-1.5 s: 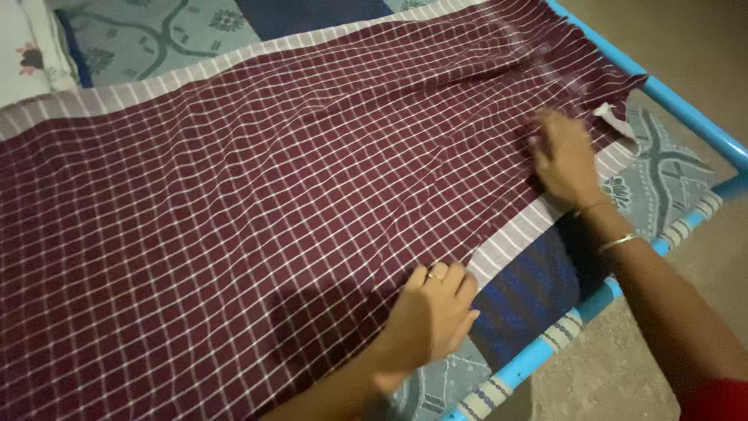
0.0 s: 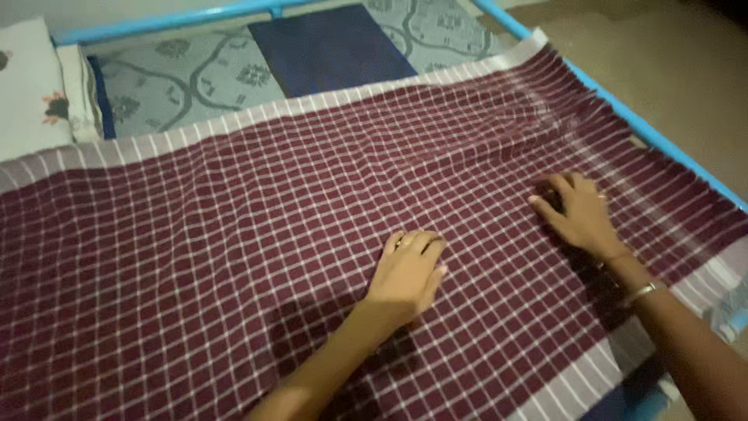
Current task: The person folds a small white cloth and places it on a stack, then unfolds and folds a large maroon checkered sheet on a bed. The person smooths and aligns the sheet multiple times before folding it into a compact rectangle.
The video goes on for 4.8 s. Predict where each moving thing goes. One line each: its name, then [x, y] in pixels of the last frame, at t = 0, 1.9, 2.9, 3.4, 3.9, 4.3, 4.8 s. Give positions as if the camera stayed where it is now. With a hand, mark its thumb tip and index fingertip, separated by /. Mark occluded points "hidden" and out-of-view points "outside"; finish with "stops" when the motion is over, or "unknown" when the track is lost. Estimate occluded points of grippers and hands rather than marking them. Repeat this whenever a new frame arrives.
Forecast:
maroon checkered sheet: [316, 257] [265, 263] [198, 334] [154, 312] [159, 296] [134, 301] [154, 311]
left hand: [449, 272]/[446, 245] [452, 259]/[447, 253] [65, 244]/[14, 213] outside outside outside outside
right hand: [533, 198]/[548, 180] [350, 127]/[355, 100] [86, 278]/[99, 211] outside outside outside outside

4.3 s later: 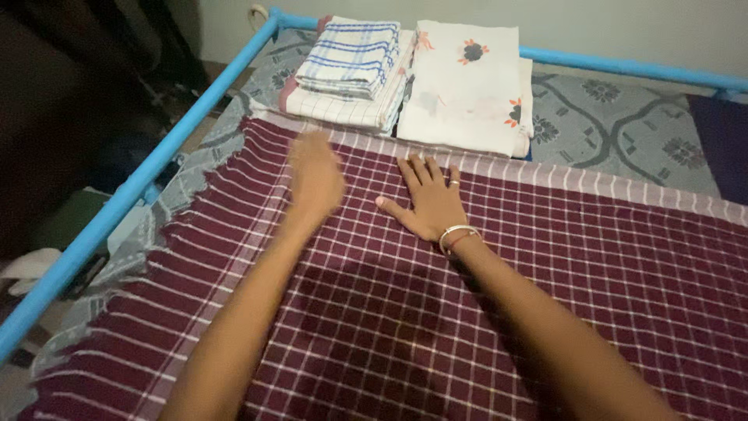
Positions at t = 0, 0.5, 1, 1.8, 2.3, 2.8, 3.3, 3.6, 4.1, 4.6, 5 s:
maroon checkered sheet: [438, 287] [444, 303] [461, 351] [564, 408] [639, 415] [618, 393] [599, 413] outside outside [573, 405] [549, 383]
left hand: [336, 162]/[326, 133] [333, 181]/[301, 148] [269, 224]/[222, 193] [370, 341]/[331, 290] outside/[630, 396] outside outside outside outside outside outside/[233, 408]
right hand: [378, 203]/[403, 159] [380, 210]/[405, 164] [296, 371]/[312, 292] outside outside outside outside outside outside outside outside

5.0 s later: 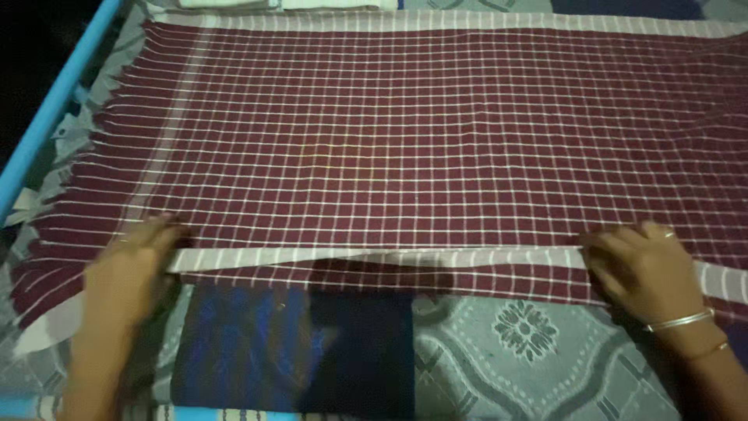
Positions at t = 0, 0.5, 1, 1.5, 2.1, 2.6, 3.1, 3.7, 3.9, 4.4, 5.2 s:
maroon checkered sheet: [421, 152] [402, 144] [402, 140] [403, 133] [401, 133] [396, 129] [394, 129] [404, 140] [406, 162] [413, 185] [422, 181]
left hand: [171, 278]/[187, 229] [75, 185]/[55, 178] [92, 137]/[78, 137] [108, 115]/[93, 119] [277, 164]/[266, 141] [151, 174]/[108, 145] [84, 225]/[108, 177] [66, 223]/[92, 192] [37, 268]/[58, 226] [101, 272]/[134, 223] [283, 167]/[280, 162]
right hand: [589, 259]/[591, 242] [586, 187]/[591, 176] [563, 133]/[573, 134] [568, 126]/[578, 129] [456, 196]/[456, 164] [546, 205]/[565, 159] [577, 233]/[568, 208] [619, 262]/[600, 238] [623, 287]/[609, 258] [554, 281]/[523, 242] [618, 173]/[631, 192]

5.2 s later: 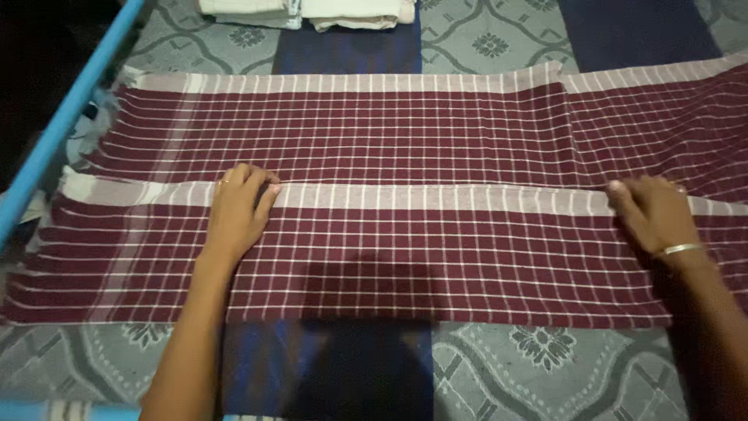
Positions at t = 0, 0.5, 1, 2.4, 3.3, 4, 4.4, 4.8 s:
maroon checkered sheet: [415, 199] [414, 195] [435, 190] [517, 194] [523, 205] [544, 196] stops
left hand: [277, 187]/[274, 181] [278, 192]/[279, 185] [408, 275]/[405, 222] [642, 320]/[669, 277] [656, 331]/[679, 300] [621, 257]/[611, 244] [632, 230]/[619, 208] [601, 182]/[604, 170]
right hand: [605, 188]/[619, 207] [587, 173]/[598, 165] [503, 281]/[519, 221] outside outside outside outside outside

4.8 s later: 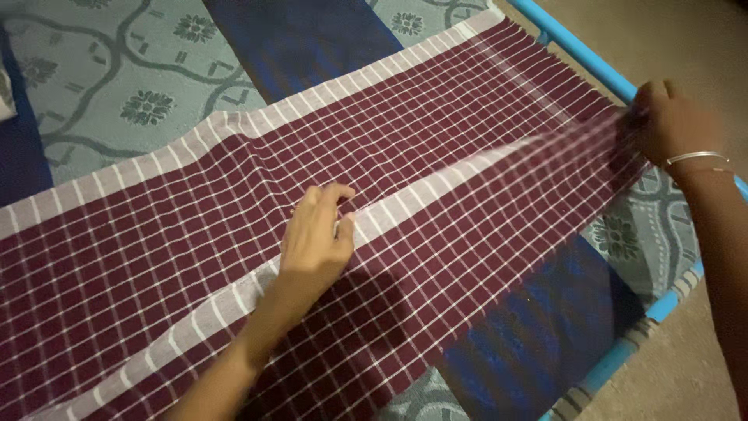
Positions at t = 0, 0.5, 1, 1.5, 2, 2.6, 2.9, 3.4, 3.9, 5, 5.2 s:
maroon checkered sheet: [327, 240] [323, 242] [318, 250] [320, 245] [318, 251] [318, 257] [319, 256] [317, 249] [316, 249] [297, 274] [295, 277]
left hand: [354, 222]/[353, 203] [370, 231]/[371, 229] [403, 214]/[400, 199] [417, 200]/[408, 191] [412, 197]/[403, 198] [398, 200]/[396, 195] [397, 199]/[400, 191] [402, 191]/[399, 192] [393, 200]/[401, 189] [392, 238]/[402, 219] [413, 264]/[409, 238]
right hand: [637, 133]/[646, 113] [563, 150]/[535, 115] [571, 161]/[547, 137] [598, 130]/[592, 133] [578, 143]/[606, 148] [629, 93]/[629, 81] [649, 128]/[663, 123] [657, 140]/[671, 148] [561, 143]/[556, 135] [462, 157]/[506, 125] [430, 209]/[454, 170]

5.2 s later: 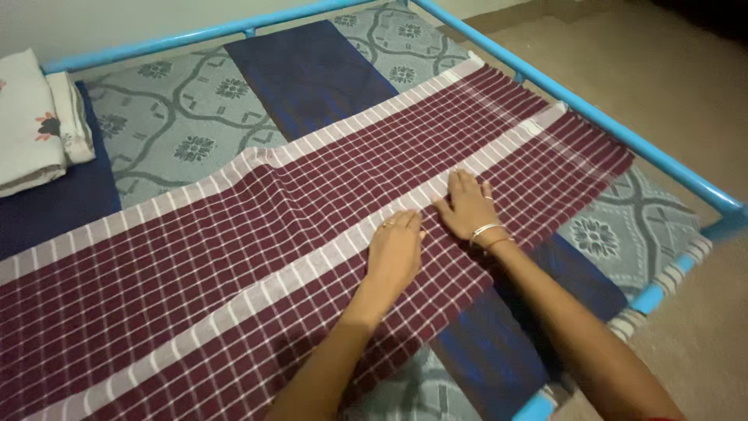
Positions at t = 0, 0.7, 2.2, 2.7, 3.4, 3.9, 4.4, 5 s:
maroon checkered sheet: [327, 251] [308, 263] [143, 356] [124, 379] [113, 404] [124, 395] [130, 388] [119, 392]
left hand: [421, 232]/[418, 214] [399, 278]/[371, 236] outside/[91, 385] outside outside outside outside outside
right hand: [435, 198]/[455, 168] [390, 246]/[406, 204] outside/[137, 362] outside outside outside outside outside

